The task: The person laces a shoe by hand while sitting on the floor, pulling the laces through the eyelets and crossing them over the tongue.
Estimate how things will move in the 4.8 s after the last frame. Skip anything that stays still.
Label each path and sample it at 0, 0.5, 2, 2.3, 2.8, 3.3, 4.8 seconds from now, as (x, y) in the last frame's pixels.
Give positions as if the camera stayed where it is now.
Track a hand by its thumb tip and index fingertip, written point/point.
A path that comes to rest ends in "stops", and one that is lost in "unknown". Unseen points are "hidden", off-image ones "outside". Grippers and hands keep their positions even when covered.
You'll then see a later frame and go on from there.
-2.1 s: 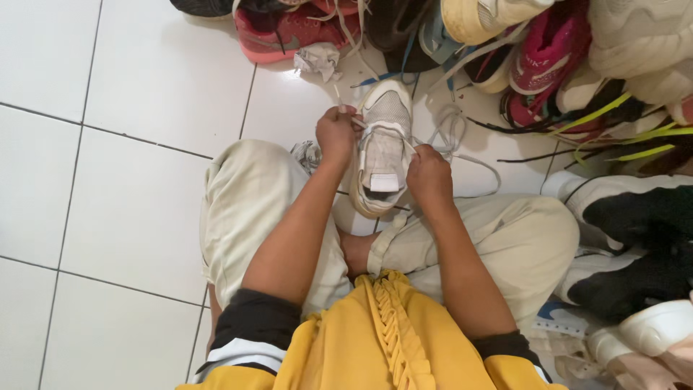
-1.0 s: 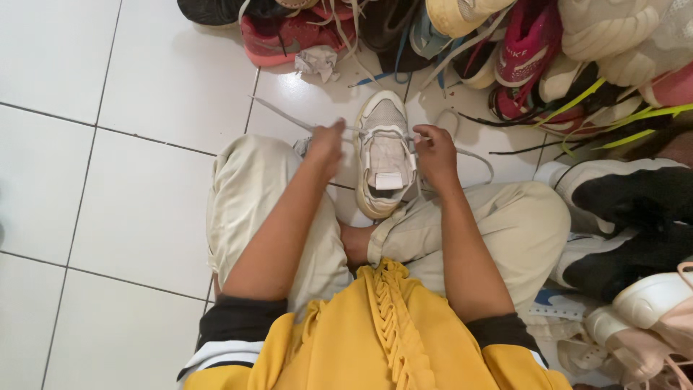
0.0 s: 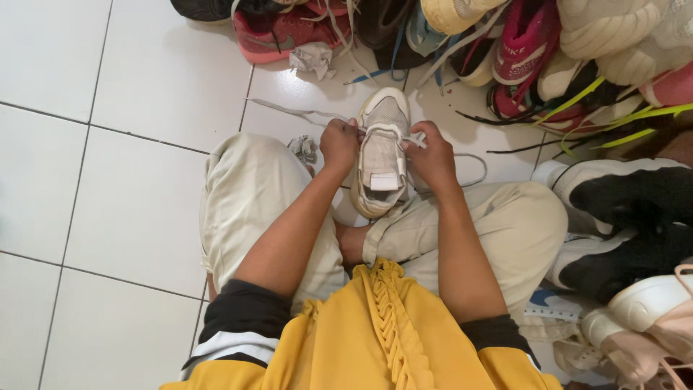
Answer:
left hand: (352, 119)/(354, 133) (348, 123)/(358, 131) (354, 125)/(360, 133) (368, 122)/(359, 127) (364, 122)/(362, 131) (374, 118)/(371, 128) (362, 121)/(363, 123)
right hand: (409, 143)/(412, 133) (411, 142)/(410, 145) (412, 137)/(410, 148) (410, 141)/(416, 146) (412, 146)/(414, 150) (418, 146)/(418, 146) (418, 143)/(421, 140)

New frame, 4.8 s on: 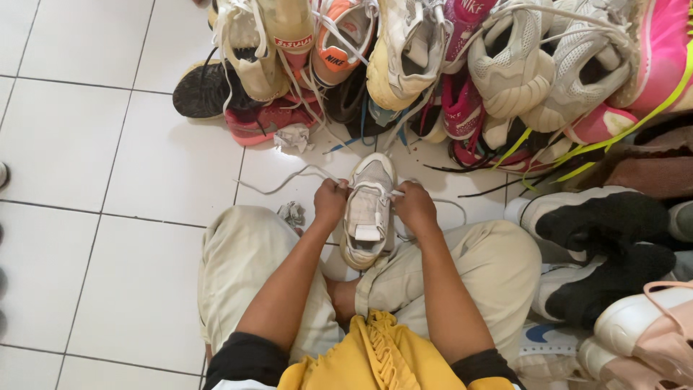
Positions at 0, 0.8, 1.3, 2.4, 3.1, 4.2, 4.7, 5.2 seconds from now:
grey and white sneaker: (368, 211) (369, 200) (369, 200) (372, 210) (372, 207) (344, 235) stops
light grey shoelace: (370, 185) (369, 175) (364, 178) (349, 183) (372, 179) (363, 189) (368, 113) (381, 162)
left hand: (342, 183)/(344, 184) (331, 169)/(339, 170) (324, 163)/(321, 161) (299, 167)/(305, 165) (355, 185)/(356, 185) (337, 152)/(348, 153) (388, 133)/(392, 130) (394, 200)/(397, 189)
right hand: (393, 197)/(396, 193) (404, 181)/(403, 187) (420, 186)/(424, 179) (400, 197)/(397, 189) (399, 186)/(399, 181) (420, 154)/(422, 153) (375, 151)/(378, 120) (384, 148)/(382, 132)

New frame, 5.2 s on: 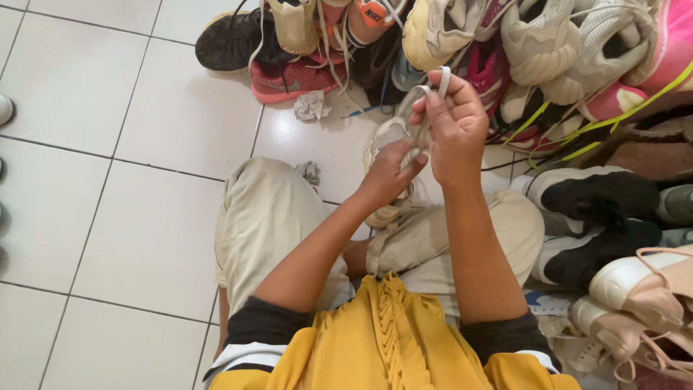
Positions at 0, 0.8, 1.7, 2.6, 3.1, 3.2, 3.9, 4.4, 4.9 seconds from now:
light grey shoelace: (420, 114) (430, 108) (418, 114) (393, 151) stops
left hand: (425, 156)/(427, 147) (399, 194)/(394, 191) (395, 165)/(397, 171) (379, 152)/(373, 151) (364, 145)/(369, 152) (357, 146)/(364, 150) (376, 147)/(372, 148) (356, 146)/(366, 155) (376, 140)/(375, 142)
right hand: (432, 94)/(431, 79) (453, 47)/(457, 30) (438, 70)/(469, 26) (396, 170)/(410, 157) (412, 168)/(412, 159) (411, 168)/(411, 160) (411, 166)/(411, 156) (411, 168)/(409, 158) (419, 147)/(420, 151)

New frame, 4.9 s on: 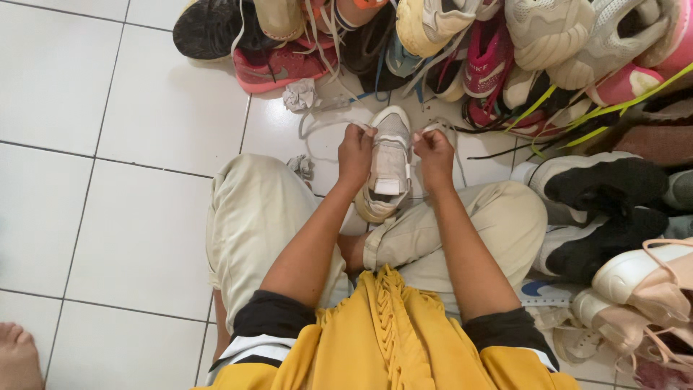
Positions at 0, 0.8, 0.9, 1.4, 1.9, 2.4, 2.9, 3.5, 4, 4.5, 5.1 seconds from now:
light grey shoelace: (390, 139) (429, 99) (430, 99) (432, 14) (408, 113) (406, 170) (379, 168) (373, 172) (366, 180) (362, 180) (402, 202)
left hand: (369, 129)/(368, 131) (426, 52)/(417, 66) (433, 39)/(420, 57) (452, 27)/(436, 49) (416, 152)/(423, 167) (417, 217)/(398, 207) (380, 131)/(388, 135) (372, 122)/(380, 122) (359, 116)/(370, 114) (364, 120)/(372, 115) (395, 145)/(401, 146)
right hand: (416, 134)/(417, 138) (466, 47)/(455, 54) (464, 44)/(455, 45) (441, 46)/(438, 32) (418, 92)/(413, 95) (409, 117)/(402, 120) (381, 180)/(377, 183) (378, 199)/(374, 201) (374, 222)/(373, 224) (375, 231)/(369, 230) (405, 137)/(406, 132)

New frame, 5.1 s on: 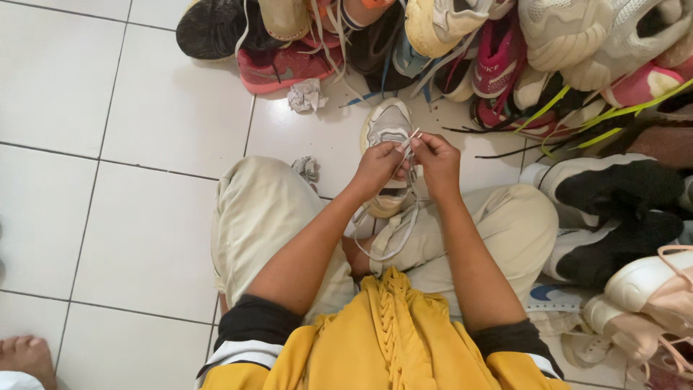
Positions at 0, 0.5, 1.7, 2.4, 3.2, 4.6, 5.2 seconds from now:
light grey shoelace: (409, 206) (411, 200) (437, 138) (435, 171) (393, 174) (396, 169) (425, 183)
left hand: (403, 148)/(408, 148) (404, 146)/(409, 151) (380, 167)/(383, 158) (376, 135)/(367, 131) (364, 137)/(361, 145) (365, 144)/(364, 136) (383, 149)/(385, 142)
right hand: (413, 140)/(414, 134) (412, 138)/(411, 133) (531, 111)/(527, 109) (488, 110)/(484, 111) (410, 129)/(406, 136) (406, 137)/(402, 139) (433, 135)/(429, 137)

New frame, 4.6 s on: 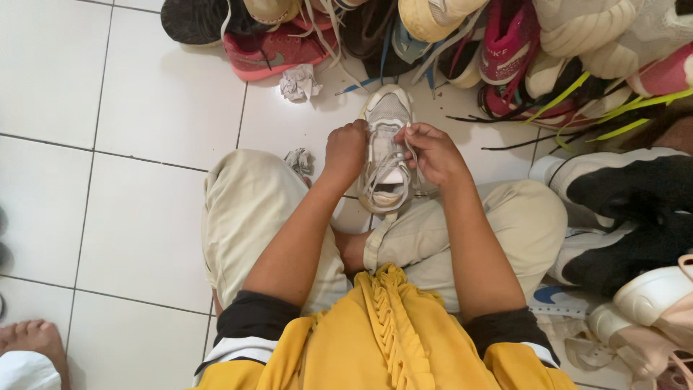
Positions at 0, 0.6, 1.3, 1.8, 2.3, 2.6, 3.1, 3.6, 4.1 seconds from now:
grey and white sneaker: (387, 149) (386, 149) (385, 149) (383, 150) (385, 150) (381, 148) (381, 147) (360, 148) (360, 148)
light grey shoelace: (394, 165) (424, 181) (406, 172) (406, 172) (484, 127) (540, 153) (527, 156) (453, 131) (453, 112)
left hand: (363, 136)/(362, 128) (381, 143)/(384, 135) (361, 129)/(360, 132) (349, 121)/(352, 126) (405, 133)/(403, 117) (445, 176)/(444, 163) (451, 198)/(433, 149) (351, 129)/(347, 129) (327, 89)/(328, 101)
right hand: (405, 131)/(401, 133) (433, 129)/(430, 131) (415, 118)/(407, 123) (416, 121)/(408, 127) (609, 78)/(604, 82) outside outside (646, 127)/(634, 124) (618, 138)/(611, 136)

